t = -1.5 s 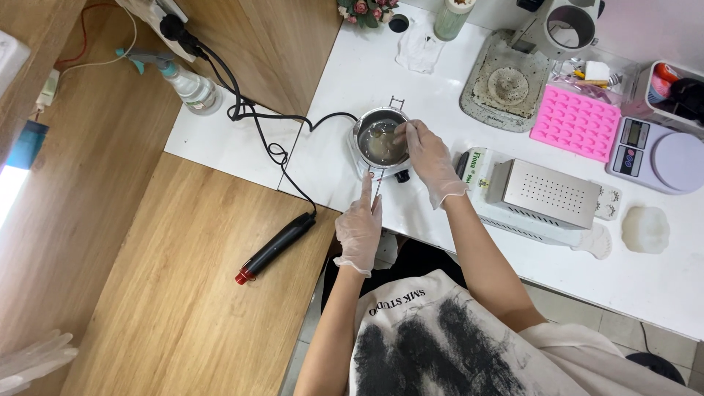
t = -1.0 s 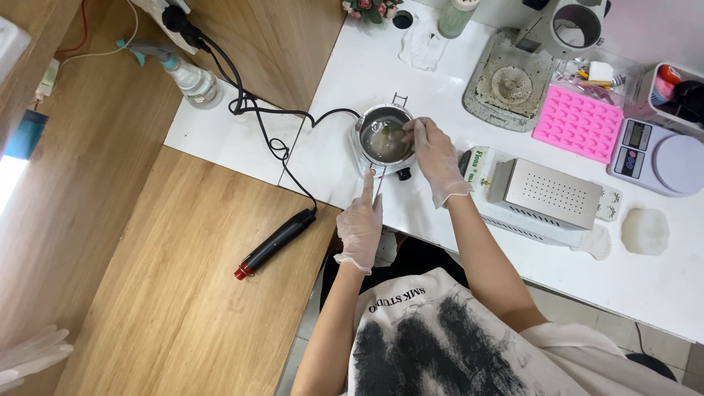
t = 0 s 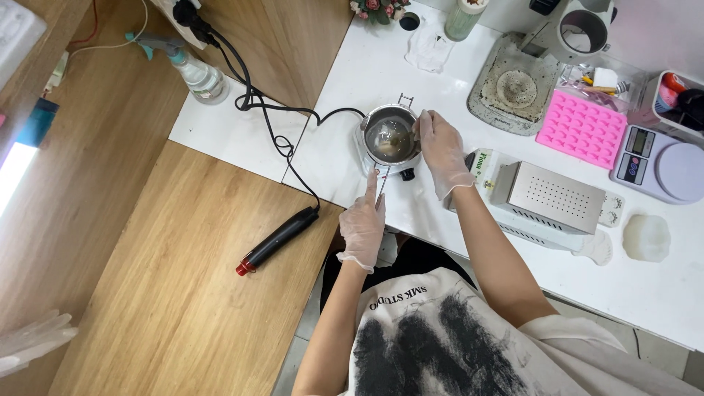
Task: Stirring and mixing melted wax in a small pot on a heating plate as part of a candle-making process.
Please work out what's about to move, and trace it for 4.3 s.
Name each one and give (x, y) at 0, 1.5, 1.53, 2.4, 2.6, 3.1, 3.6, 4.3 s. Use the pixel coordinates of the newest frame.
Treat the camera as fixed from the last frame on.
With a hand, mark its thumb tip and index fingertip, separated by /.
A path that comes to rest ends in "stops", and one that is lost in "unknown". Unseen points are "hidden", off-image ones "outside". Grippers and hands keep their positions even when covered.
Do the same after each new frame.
small wooden stirring spoon: (409, 134) (397, 132) (398, 136) (406, 135) (400, 130) (400, 123) (400, 138) (405, 128)
right hand: (425, 112)/(417, 131) (412, 115)/(405, 129) (414, 113)/(408, 127) (421, 107)/(415, 124) (409, 114)/(405, 129) (414, 110)/(405, 122) (414, 113)/(409, 129) (424, 117)/(415, 126)

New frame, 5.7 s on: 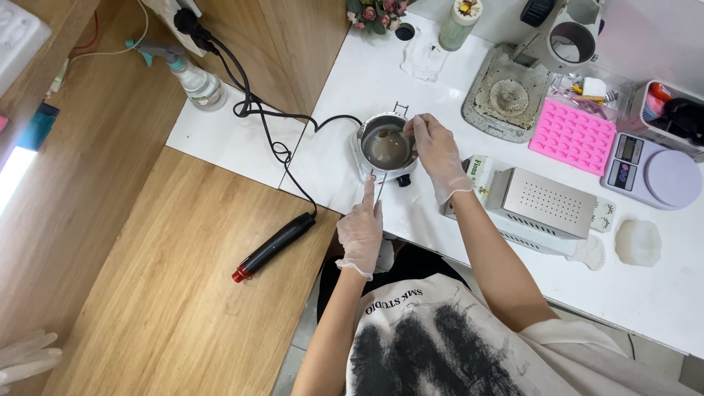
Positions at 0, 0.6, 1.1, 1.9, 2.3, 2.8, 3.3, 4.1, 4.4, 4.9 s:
small wooden stirring spoon: (395, 132) (399, 133) (401, 139) (397, 144) (407, 153) (406, 153) (404, 146) (404, 150) (406, 151) (410, 151)
right hand: (418, 118)/(408, 129) (416, 120)/(409, 131) (417, 120)/(409, 136) (417, 122)/(410, 139) (421, 125)/(417, 144) (416, 128)/(413, 145) (415, 125)/(411, 142) (415, 128)/(412, 143) (417, 125)/(414, 139) (423, 126)/(422, 137)

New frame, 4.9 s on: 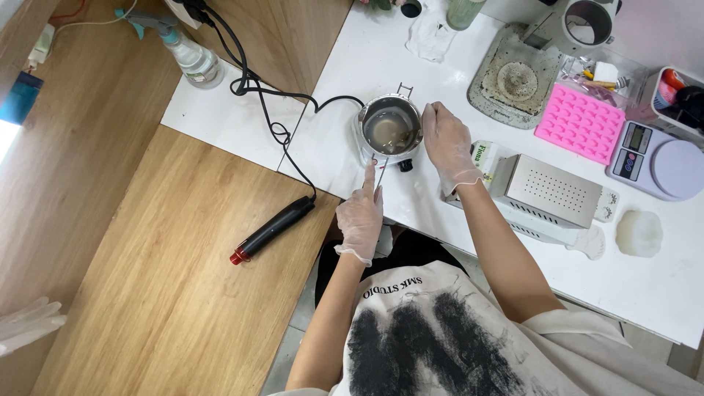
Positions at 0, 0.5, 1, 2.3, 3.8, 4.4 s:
small wooden stirring spoon: (415, 134) (417, 134) (415, 136) (395, 130) (402, 133) (403, 137)
right hand: (429, 107)/(428, 119) (431, 104)/(427, 119) (423, 109)/(426, 118) (411, 126)/(406, 129) (421, 122)/(411, 130) (420, 121)/(411, 128)

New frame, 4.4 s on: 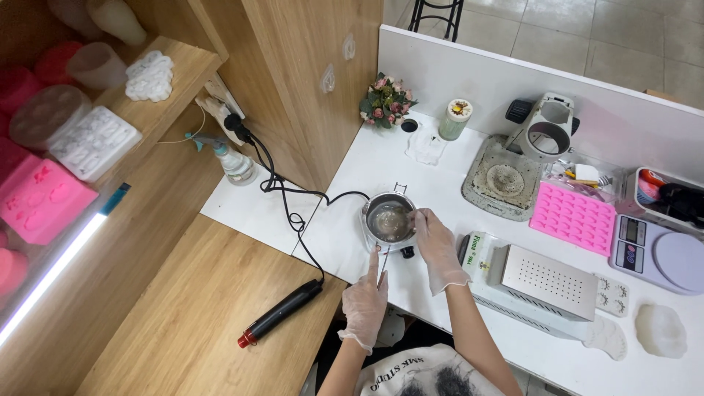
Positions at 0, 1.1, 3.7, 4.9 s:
small wooden stirring spoon: (406, 227) (405, 230) (399, 218) (392, 213)
right hand: (419, 213)/(413, 219) (424, 218)/(413, 226) (421, 216)/(408, 220) (403, 213)/(399, 217)

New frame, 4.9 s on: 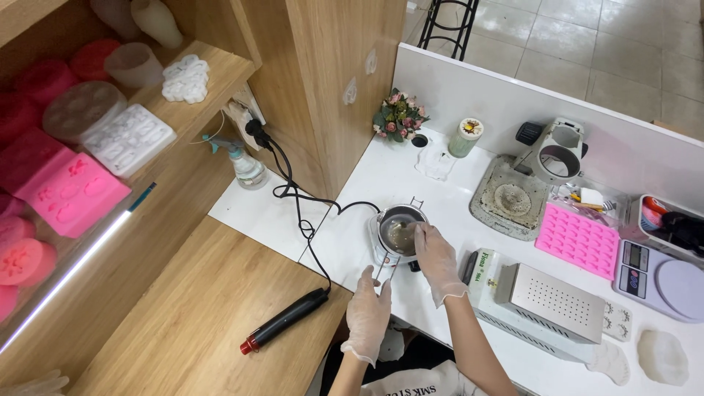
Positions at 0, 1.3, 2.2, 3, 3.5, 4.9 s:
small wooden stirring spoon: (408, 228) (415, 245) (417, 246) (420, 250) (418, 242) (420, 248)
left hand: (389, 284)/(369, 268) (396, 292)/(383, 263) stops
right hand: (419, 228)/(414, 231) (433, 235)/(423, 243) (431, 235)/(424, 247) (432, 236)/(425, 249) (436, 231)/(428, 241) (436, 232)/(428, 245)

